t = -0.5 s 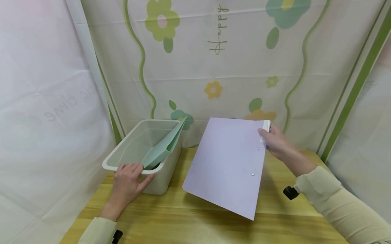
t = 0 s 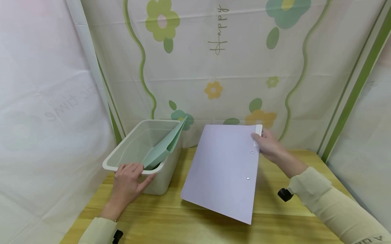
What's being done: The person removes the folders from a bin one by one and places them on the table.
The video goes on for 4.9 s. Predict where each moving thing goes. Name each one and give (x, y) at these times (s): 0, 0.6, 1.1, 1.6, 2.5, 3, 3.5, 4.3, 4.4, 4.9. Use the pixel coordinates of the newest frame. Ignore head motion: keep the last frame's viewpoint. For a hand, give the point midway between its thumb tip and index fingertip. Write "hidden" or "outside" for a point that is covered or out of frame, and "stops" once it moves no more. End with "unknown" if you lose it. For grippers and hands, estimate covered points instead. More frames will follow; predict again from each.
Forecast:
lavender folder: (224, 170) (217, 171) (214, 172) (213, 174) (210, 175) (211, 176) (210, 177) (206, 179) stops
right hand: (253, 131) (245, 133) (241, 135) (237, 136) (232, 142) (232, 147) (231, 149) (230, 154) stops

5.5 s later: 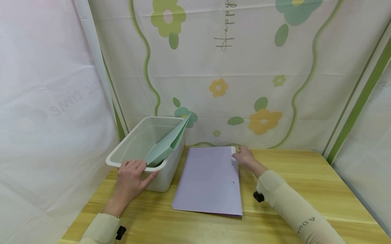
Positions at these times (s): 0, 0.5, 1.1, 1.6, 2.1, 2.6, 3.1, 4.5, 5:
right hand: (238, 153) (236, 152) (233, 151) (226, 149) (217, 148) (207, 147) (201, 144) (179, 141) (174, 140)

